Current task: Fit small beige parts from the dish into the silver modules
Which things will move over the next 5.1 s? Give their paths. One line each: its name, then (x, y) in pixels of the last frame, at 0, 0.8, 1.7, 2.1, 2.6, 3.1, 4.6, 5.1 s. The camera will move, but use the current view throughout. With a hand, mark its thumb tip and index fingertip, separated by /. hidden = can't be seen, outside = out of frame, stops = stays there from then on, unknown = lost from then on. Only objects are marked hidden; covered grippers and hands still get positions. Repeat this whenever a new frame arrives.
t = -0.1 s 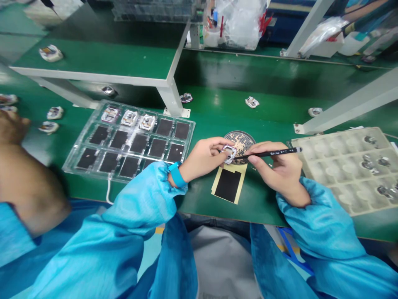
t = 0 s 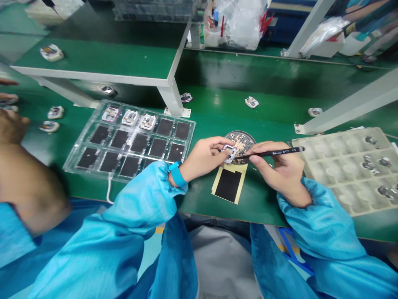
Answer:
black tweezers: (270, 153) (288, 151) (278, 153) (264, 145) (328, 179) (350, 197) (255, 149) (254, 148)
silver module: (229, 154) (234, 158) (235, 161) (233, 158) (231, 160) (234, 164) (230, 148) (231, 150)
left hand: (232, 153)/(235, 146) (238, 159)/(242, 150) (240, 161)/(244, 151) (239, 158)/(239, 148) (239, 160)/(236, 151) (242, 164)/(238, 157) (228, 160)/(236, 139) (236, 157)/(236, 139)
right hand: (250, 160)/(254, 152) (264, 166)/(267, 162) (255, 157)/(261, 152) (257, 141)/(255, 143) (348, 163)/(304, 169) (329, 202)/(331, 199) (237, 151)/(239, 159) (239, 149)/(239, 159)

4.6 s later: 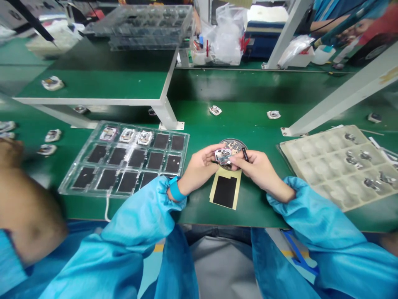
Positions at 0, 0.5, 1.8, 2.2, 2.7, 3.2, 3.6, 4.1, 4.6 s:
black tweezers: (245, 154) (245, 154) (244, 155) (243, 157) (241, 154) (255, 151) (249, 163) (252, 153) (254, 143)
silver module: (223, 156) (224, 157) (226, 158) (227, 158) (225, 156) (227, 161) (223, 161) (222, 158) (207, 116)
silver module: (215, 110) (215, 110) (215, 110) (215, 110) (215, 110) (215, 110) (215, 110) (215, 110) (216, 128)
left hand: (222, 167)/(227, 147) (229, 164)/(228, 147) (231, 164)/(231, 150) (228, 161)/(231, 152) (227, 160)/(230, 152) (229, 163)/(229, 156) (225, 165)/(231, 157) (225, 161)/(231, 155) (201, 109)/(192, 103)
right hand: (229, 158)/(232, 166) (230, 157)/(232, 165) (227, 158)/(230, 153) (226, 158)/(226, 157) (224, 157)/(226, 156) (239, 152)/(237, 152) (231, 166)/(230, 162) (232, 161)/(229, 158) (258, 140)/(248, 147)

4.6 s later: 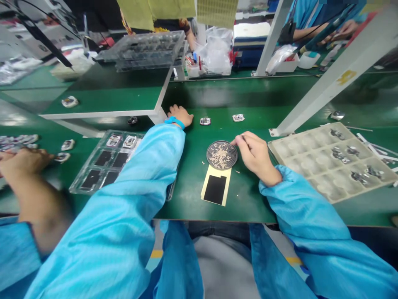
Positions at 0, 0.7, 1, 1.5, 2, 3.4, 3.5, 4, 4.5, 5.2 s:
black tweezers: (236, 143) (230, 159) (229, 159) (230, 158) (233, 156) (233, 157) (233, 157) (234, 156) stops
silver module: (193, 131) (201, 153) (201, 159) (200, 159) (204, 164) stops
left hand: (195, 116)/(188, 111) (212, 163)/(208, 146) (215, 171)/(212, 155) (215, 165)/(213, 157) (213, 164)/(214, 160) (212, 163)/(213, 159) (212, 163)/(213, 159) (211, 165)/(214, 157) (212, 165)/(215, 156) (214, 167)/(218, 158)
right hand: (238, 139)/(232, 146) (223, 162)/(227, 161) (223, 163)/(227, 161) (224, 163)/(228, 160) (225, 162)/(225, 159) (223, 163)/(223, 161) (223, 163)/(222, 161) (224, 163)/(226, 157) (227, 161)/(230, 157) (223, 161)/(225, 158)

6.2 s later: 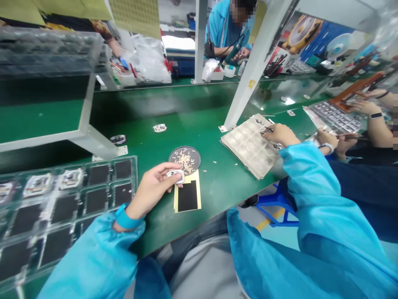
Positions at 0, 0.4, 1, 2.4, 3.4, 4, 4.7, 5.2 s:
black tweezers: (267, 130) (247, 135) (195, 150) (191, 159) (191, 159) (189, 157) (193, 161) (192, 158)
silver module: (175, 175) (174, 178) (161, 173) (164, 168) (163, 169) (166, 167) (167, 169) (174, 155)
small dark metallic insert: hidden hidden (184, 158) (179, 162) (175, 166) hidden hidden hidden
left hand: (184, 174)/(182, 165) (181, 170)/(180, 168) (168, 161)/(174, 161) (179, 172)/(177, 157) (173, 165)/(176, 159) (178, 168)/(179, 165) (176, 169)/(180, 164) (173, 153)/(175, 150)

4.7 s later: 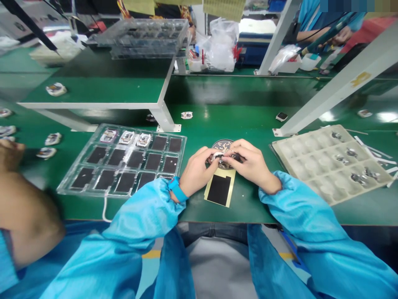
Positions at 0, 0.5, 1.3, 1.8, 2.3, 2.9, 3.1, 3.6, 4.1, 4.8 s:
black tweezers: (237, 157) (236, 153) (237, 160) (239, 159) (246, 154) (244, 159) (244, 159) (243, 160) (247, 155) (259, 153)
silver module: (218, 157) (222, 145) (192, 113) stops
silver module: (187, 115) (187, 115) (204, 123) (209, 158) (203, 160) (209, 163) (210, 164) (209, 163) (212, 161) (225, 159)
left hand: (217, 159)/(223, 155) (218, 143)/(221, 139) (206, 129)/(200, 127) (221, 172)/(224, 154) (222, 164)/(220, 158) (220, 165)/(223, 159) (219, 165)/(222, 160) (219, 164)/(223, 159) (220, 160)/(225, 154) (220, 157)/(221, 150)
right hand: (225, 158)/(225, 156) (230, 154)/(228, 153) (229, 163)/(231, 164) (231, 162)/(234, 162) (237, 159)/(241, 158) (234, 164)/(233, 162) (233, 164)/(233, 162) (233, 166)/(231, 164) (233, 164)/(236, 158) (263, 152)/(257, 155)

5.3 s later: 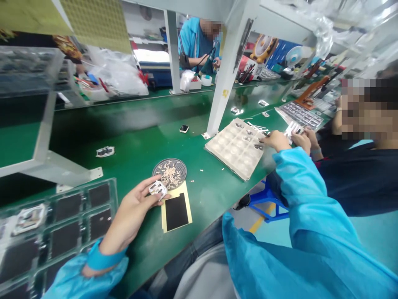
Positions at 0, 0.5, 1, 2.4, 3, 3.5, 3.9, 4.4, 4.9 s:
black tweezers: (241, 143) (265, 133) (198, 150) (175, 172) (177, 172) (177, 172) (178, 172) (175, 174) (174, 172)
small dark metallic insert: hidden hidden (187, 160) (164, 182) (161, 184) (159, 185) (159, 185) hidden hidden
left hand: (167, 191)/(162, 175) (169, 190)/(168, 183) (163, 186)/(164, 187) (164, 190)/(162, 175) (165, 190)/(160, 176) (165, 190)/(160, 175) (166, 190)/(161, 176) (166, 187)/(168, 178) (164, 187)/(165, 177)
right hand: (261, 139)/(267, 140) (260, 138)/(264, 139) (191, 159)/(195, 163) (163, 181)/(178, 187) (162, 186)/(169, 177) (161, 185)/(165, 178) (161, 183)/(166, 179) (158, 188)/(167, 186) (162, 180)/(164, 184)

